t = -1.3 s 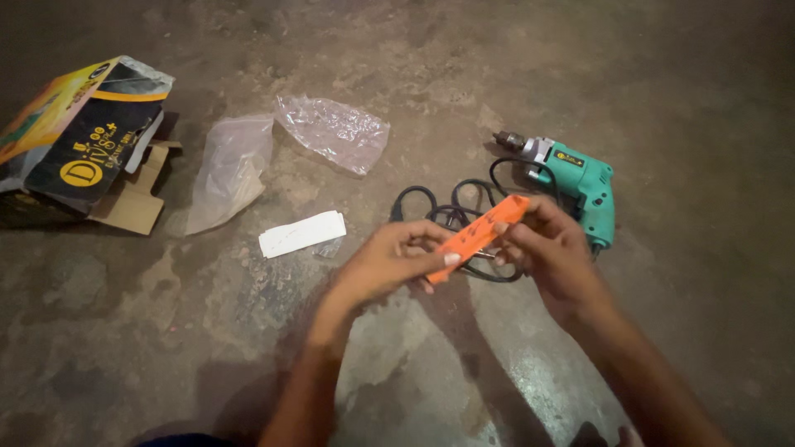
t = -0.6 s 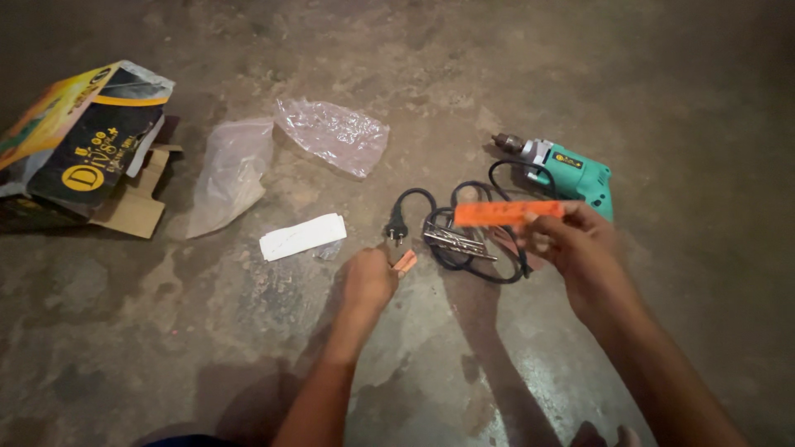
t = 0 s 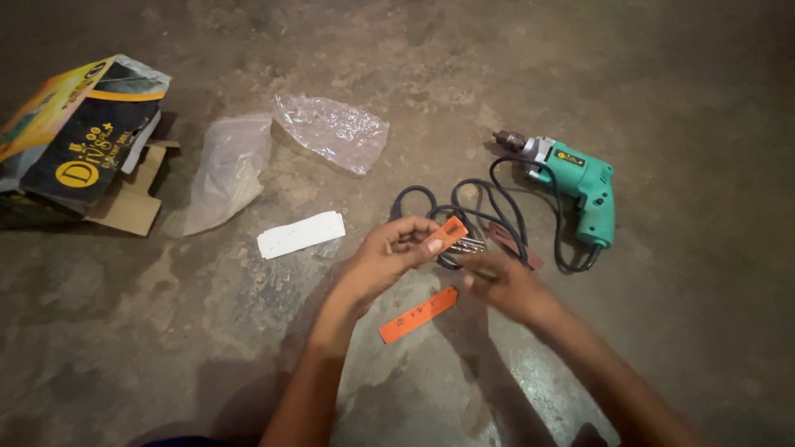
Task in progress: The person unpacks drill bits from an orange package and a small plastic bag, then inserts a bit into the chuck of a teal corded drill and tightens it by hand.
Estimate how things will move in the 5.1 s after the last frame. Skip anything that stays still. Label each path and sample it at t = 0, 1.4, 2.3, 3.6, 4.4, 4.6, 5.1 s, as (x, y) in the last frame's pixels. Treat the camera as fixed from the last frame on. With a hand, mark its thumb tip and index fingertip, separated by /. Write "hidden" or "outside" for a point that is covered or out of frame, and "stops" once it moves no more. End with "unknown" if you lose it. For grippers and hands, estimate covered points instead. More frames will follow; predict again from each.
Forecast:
short orange drill bit packet: (442, 238) (455, 237) (457, 233) (472, 231) (501, 226) (499, 223) (471, 203)
left hand: (439, 243)/(444, 235) (439, 238)/(444, 228) (438, 234)/(450, 234) (458, 241)/(462, 243) (474, 261)/(483, 268) (477, 259)/(475, 273) (471, 243)/(483, 250)
right hand: (461, 279)/(456, 260) (489, 244)/(482, 237) (499, 228)/(488, 221) (496, 229)/(497, 210) (524, 209)/(522, 196) (509, 221)/(507, 207) (486, 239)/(462, 238)

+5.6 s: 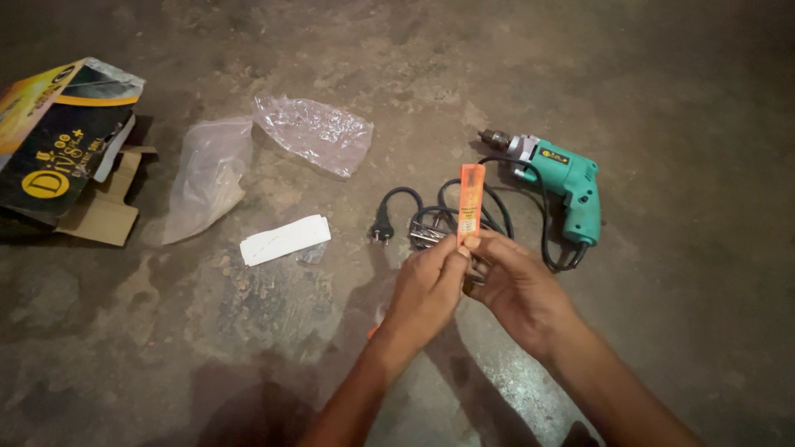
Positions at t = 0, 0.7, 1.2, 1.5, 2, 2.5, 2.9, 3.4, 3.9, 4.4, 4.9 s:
short orange drill bit packet: (470, 205) (486, 219) (466, 226) (456, 235) (455, 222) (461, 223) (474, 219) (472, 224) (471, 227) (469, 227) (461, 233)
left hand: (463, 247)/(476, 244) (468, 253)/(477, 253) (437, 218)/(434, 198) (430, 224)/(436, 207) (415, 214)/(417, 198) (424, 220)/(419, 214) (436, 224)/(432, 217) (437, 230)/(433, 226) (437, 233)/(434, 233) (429, 226)/(431, 220) (424, 220)/(429, 212)
right hand: (477, 242)/(465, 241) (491, 243)/(477, 246) (487, 247)/(480, 240) (480, 256)/(476, 250) (486, 242)/(478, 238) (489, 241)/(493, 237) (500, 229)/(494, 226) (498, 235)/(494, 233) (493, 238)/(488, 233) (493, 240)/(484, 238) (482, 258)/(469, 252)

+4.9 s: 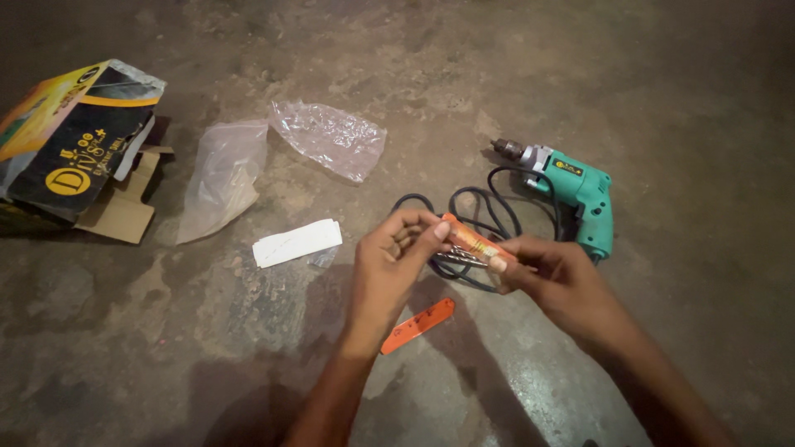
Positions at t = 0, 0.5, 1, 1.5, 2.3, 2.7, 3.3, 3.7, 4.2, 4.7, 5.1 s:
short orange drill bit packet: (477, 243) (469, 260) (473, 263) (456, 263) (454, 253) (479, 262) (491, 281) (460, 260) (412, 242) (381, 251) (372, 270)
short steel drill bit: hidden hidden hidden hidden hidden (485, 255) (584, 199) (540, 223) (484, 252) (471, 250) hidden
left hand: (442, 229)/(446, 222) (451, 237)/(444, 213) (458, 246)/(447, 216) (439, 231)/(477, 247) (468, 250)/(474, 271) (488, 268)/(489, 282) (499, 285)/(498, 303) (457, 258)/(459, 270) (412, 233)/(415, 255) (403, 272)/(378, 247) (433, 329)/(416, 287)
right hand: (497, 268)/(483, 262) (484, 285)/(480, 291) (488, 288)/(487, 293) (475, 292)/(469, 298) (490, 284)/(488, 266) (499, 262)/(482, 255) (608, 183)/(598, 192) (564, 204)/(552, 211) (496, 269)/(492, 253) (480, 276)/(477, 248) (497, 256)/(491, 226)

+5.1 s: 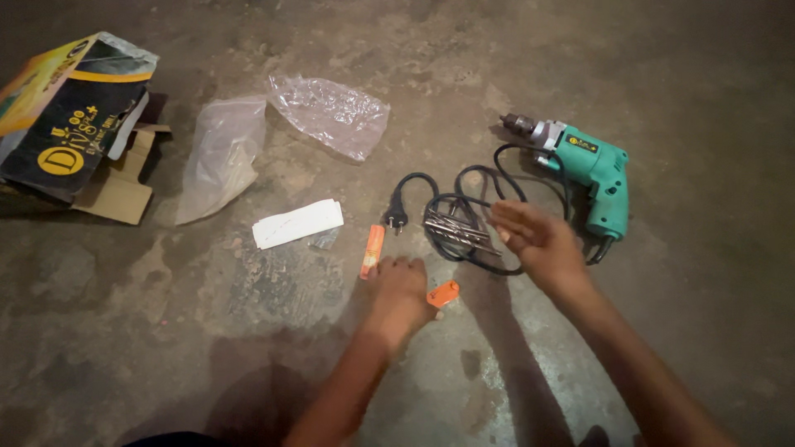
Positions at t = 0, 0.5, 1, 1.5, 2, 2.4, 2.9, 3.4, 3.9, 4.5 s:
long orange drill bit sleeve: (440, 296) (441, 296) (451, 268) (469, 217) (493, 214) (511, 221) (511, 220) (512, 219) (508, 238) (483, 260)
left hand: (437, 312)/(420, 270) (450, 298)/(444, 284) (473, 266)/(465, 263) (448, 231)/(449, 219) (462, 235)/(463, 232) (495, 258)/(504, 271) (494, 263)/(491, 281) (496, 260)/(505, 257) (501, 271)/(498, 283) (482, 281)/(463, 286)
right hand: (504, 237)/(499, 206) (474, 269)/(466, 254) (486, 234)/(481, 230) (498, 236)/(504, 230) (501, 226)/(505, 203) (548, 189)/(545, 183) (526, 206)/(531, 234) (522, 206)/(505, 223) (522, 209)/(497, 231) (485, 227)/(469, 246)

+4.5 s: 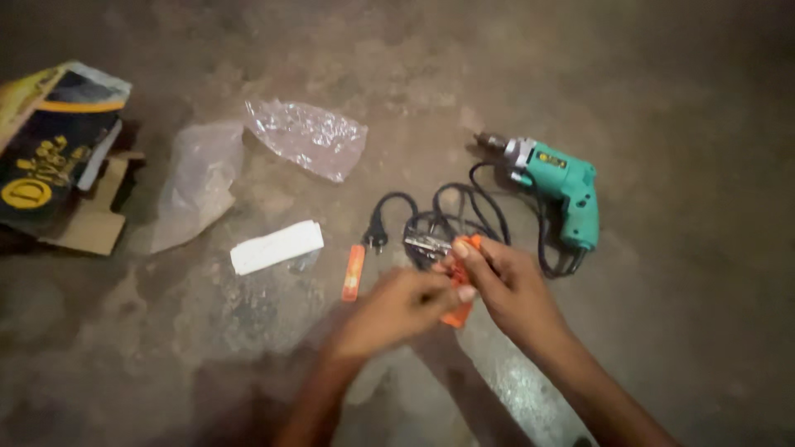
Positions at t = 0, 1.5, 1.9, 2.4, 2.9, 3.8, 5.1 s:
long orange drill bit sleeve: (462, 279) (443, 277) (440, 332) stops
long steel drill bit: hidden (385, 255) (399, 252) (445, 251) (451, 267) stops
small clear plastic pouch: (303, 262) (303, 262) (303, 262) (303, 262) (303, 262) (325, 259) (440, 245)
left hand: (463, 299)/(446, 304) (365, 219)/(380, 223) (378, 219)/(389, 221) (397, 234)/(384, 224) (275, 220)/(276, 213) (336, 266)/(330, 262) (433, 247)/(441, 244)
right hand: (464, 246)/(449, 265) (442, 298)/(443, 305) (437, 298)/(424, 289) (484, 259)/(477, 265) (491, 256)/(484, 248) (492, 240)/(481, 243) (459, 256)/(444, 250)

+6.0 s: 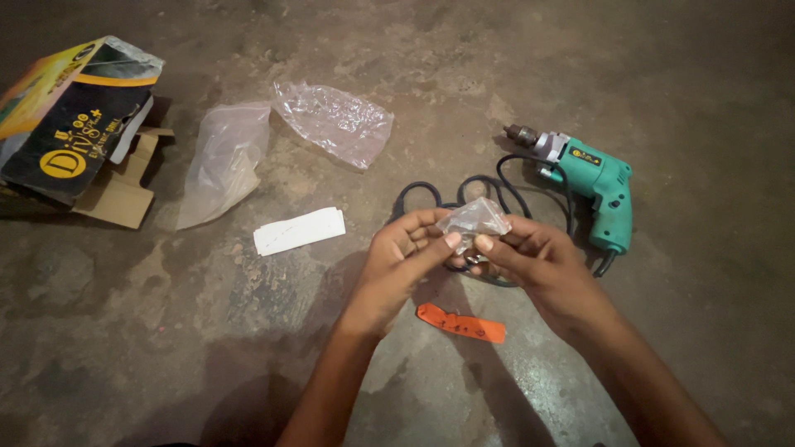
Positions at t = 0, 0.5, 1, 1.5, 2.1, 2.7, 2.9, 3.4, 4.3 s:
long steel drill bit: (471, 259) (471, 259) (471, 259) (471, 259) (471, 259) (471, 259) (471, 259) (471, 259) (430, 250)
small clear plastic pouch: (473, 226) (467, 222) (467, 225) (467, 231) (469, 239) (477, 230) (438, 222) (400, 244) hidden
left hand: (453, 241)/(458, 218) (450, 238)/(447, 215) (453, 244)/(448, 217) (459, 253)/(454, 227) (452, 251)/(456, 243) (444, 236)/(453, 235) (414, 228)/(418, 225) (410, 257)/(383, 234) (431, 232)/(446, 245)
right hand: (485, 244)/(469, 238) (481, 252)/(467, 245) (482, 249)/(470, 245) (477, 255)/(466, 249) (492, 242)/(483, 237) (501, 233)/(490, 226) (522, 222)/(516, 200) (496, 267)/(493, 257) (462, 272)/(456, 259)

